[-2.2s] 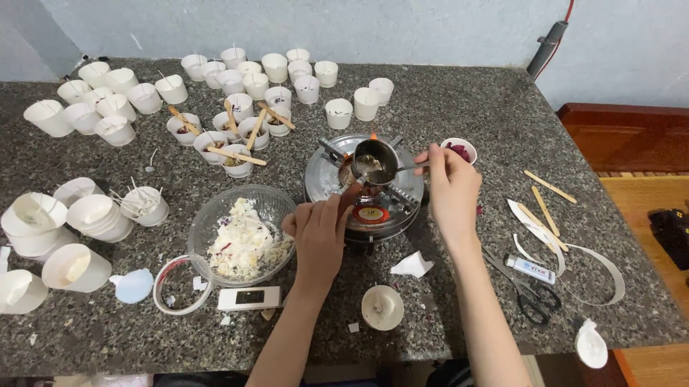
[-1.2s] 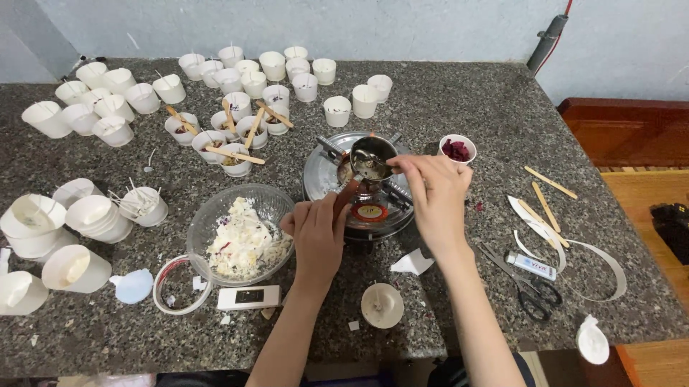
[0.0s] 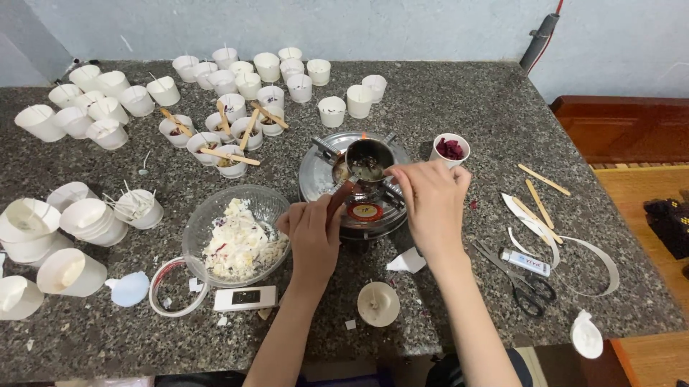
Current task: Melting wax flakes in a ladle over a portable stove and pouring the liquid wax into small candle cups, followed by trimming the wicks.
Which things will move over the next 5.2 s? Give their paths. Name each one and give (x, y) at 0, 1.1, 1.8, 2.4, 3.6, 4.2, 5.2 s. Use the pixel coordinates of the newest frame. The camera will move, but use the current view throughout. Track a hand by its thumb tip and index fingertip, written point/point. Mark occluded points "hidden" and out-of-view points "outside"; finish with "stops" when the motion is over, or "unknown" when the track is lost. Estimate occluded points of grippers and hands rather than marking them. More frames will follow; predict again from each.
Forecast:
small dark bottle: hidden hidden hidden hidden (457, 198) (465, 176) (391, 155)
right hand: (395, 172)/(390, 178) (405, 160)/(400, 170) (417, 159)/(400, 168) (405, 166)/(392, 175) (459, 210)/(479, 194) (445, 184)/(465, 187) (382, 155)/(390, 146)

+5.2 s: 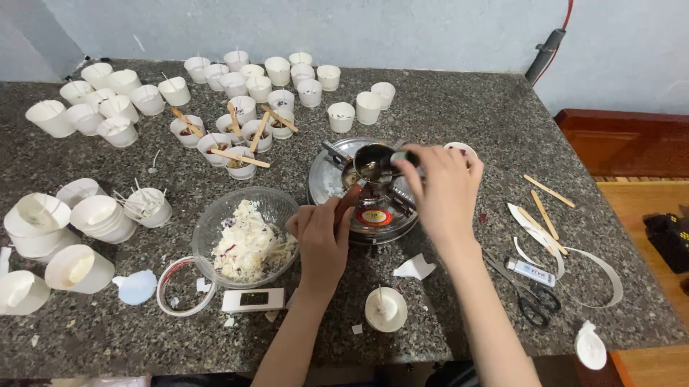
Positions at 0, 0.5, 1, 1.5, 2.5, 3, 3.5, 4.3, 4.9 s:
metal ladle with wooden handle: (374, 168) (374, 167) (373, 167) (374, 168) (372, 168) (371, 167) (372, 167) (378, 167) (453, 235)
metal spoon: (375, 173) (375, 173) (375, 173) (375, 173) (396, 165) (391, 161) (395, 163) (478, 249) (478, 249)
small dark bottle: (403, 160) (463, 172) (455, 196) hidden hidden hidden hidden (454, 201) (454, 201)
left hand: (351, 207)/(344, 205) (350, 207)/(340, 204) (349, 207)/(341, 204) (350, 207)/(341, 206) (349, 207)/(340, 205) (350, 207)/(341, 201) (350, 208)/(340, 202) (348, 208)/(343, 207) (440, 305)/(429, 284)
right hand: (395, 160)/(402, 152) (451, 184)/(475, 169) (439, 204)/(467, 188) (413, 179)/(405, 170) (423, 145)/(404, 160) (417, 152)/(397, 160) (429, 148)/(411, 160) (405, 244)/(389, 237) (439, 281)/(426, 299)

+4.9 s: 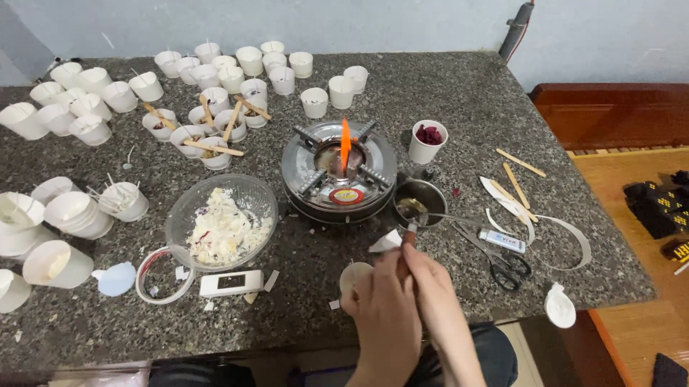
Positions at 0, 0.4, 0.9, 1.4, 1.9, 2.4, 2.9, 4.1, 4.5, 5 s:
metal ladle with wooden handle: (419, 205) (422, 219) (422, 212) stops
paper cup with wick: (353, 279) (353, 279) (353, 279) (353, 279) (363, 270) (364, 272) (363, 270) (358, 266) (359, 263) (361, 260)
wooden craft stick: (516, 186) (516, 186) (516, 186) (516, 186) (513, 178) (510, 178) (403, 219) (349, 239) (356, 237) (356, 237)
left hand: (409, 273)/(397, 253) (430, 294)/(418, 257) (405, 337)/(402, 305) (371, 300)/(329, 273) (374, 293)/(343, 259) (391, 290)/(353, 238) (380, 287)/(371, 259) (375, 285)/(348, 253) (372, 283)/(341, 261) (356, 310)/(329, 272)
right hand: (407, 250)/(396, 268) (423, 252)/(423, 275) (427, 255)/(434, 239) (451, 273)/(442, 274) (524, 191)/(529, 190) (520, 188)/(523, 193) (435, 245)/(429, 244) (375, 271)/(378, 283) (396, 264)/(391, 282) (405, 253)/(404, 271)

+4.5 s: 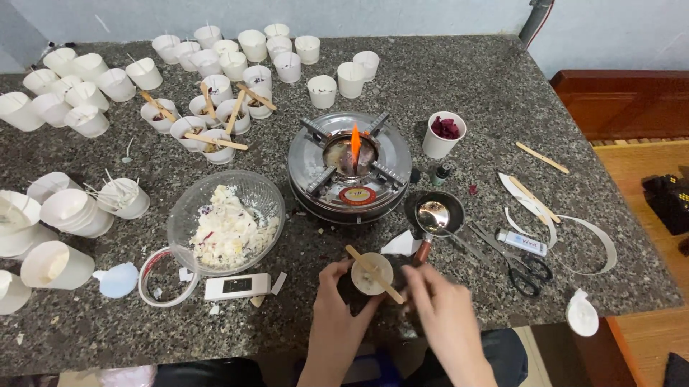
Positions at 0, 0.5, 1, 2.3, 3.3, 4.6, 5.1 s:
metal ladle with wooden handle: (437, 216) (436, 217) (447, 223) (421, 238) (393, 255) (402, 244) (442, 220)
metal spoon: (452, 236) (452, 236) hidden (406, 265) hidden hidden (429, 225)
left hand: (384, 292)/(350, 266) (367, 322)/(338, 281) (478, 276)/(493, 237) (411, 292)/(412, 288) (348, 277)/(349, 262) (367, 270)/(366, 253) (424, 253)/(430, 237)
right hand: (409, 273)/(404, 290) (418, 260)/(416, 278) (461, 294)/(451, 305) (443, 305)/(439, 309) (429, 323)/(439, 311) (437, 307)/(441, 302) (464, 275)/(456, 291)

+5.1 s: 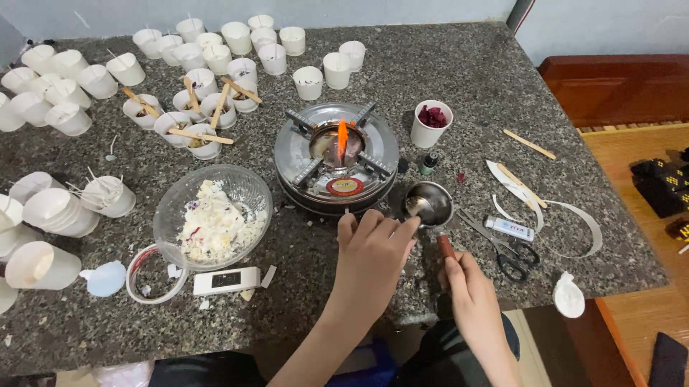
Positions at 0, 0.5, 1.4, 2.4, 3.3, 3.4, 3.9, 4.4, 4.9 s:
black-handled scissors: (502, 248) (502, 248) (502, 248) (502, 248) (511, 261) (513, 268) (382, 332) (375, 327) (373, 328)
dried red petal: (461, 176) (461, 176) (461, 176) (366, 280) (343, 272) (342, 272) (355, 278) stops
left hand: (410, 240)/(415, 223) (338, 273)/(352, 234) (324, 287)/(321, 284) (352, 287)/(355, 282) (333, 272)/(340, 269) (333, 271)/(338, 268) (346, 277)/(352, 275) stops
right hand: (451, 260)/(444, 276) (442, 249)/(437, 266) (464, 236)/(468, 234) (413, 282)/(400, 276) (518, 269)/(531, 273) (513, 275)/(517, 272) (379, 364)/(399, 361) (365, 340)/(387, 358) (361, 342)/(384, 360)

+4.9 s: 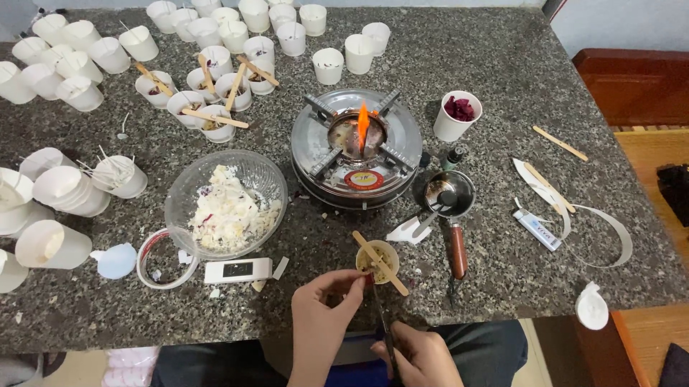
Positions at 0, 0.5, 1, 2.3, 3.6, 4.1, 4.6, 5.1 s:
black-handled scissors: (386, 328) (386, 329) (386, 329) (387, 327) (385, 326) (388, 325) (385, 326) (421, 320)
left hand: (362, 280)/(368, 276) (363, 277)/(369, 275) (359, 276)/(364, 274) (360, 273)/(366, 274) (366, 271)/(372, 279) (365, 272)/(372, 278) (363, 270)/(370, 278) (366, 270)/(365, 262)
right hand: (372, 341)/(395, 361) (370, 341)/(398, 360) (373, 338)/(400, 361) (378, 340)/(397, 366) (372, 333)/(395, 362) (374, 331)/(397, 362) (372, 333)/(397, 360) (417, 343)/(412, 366)

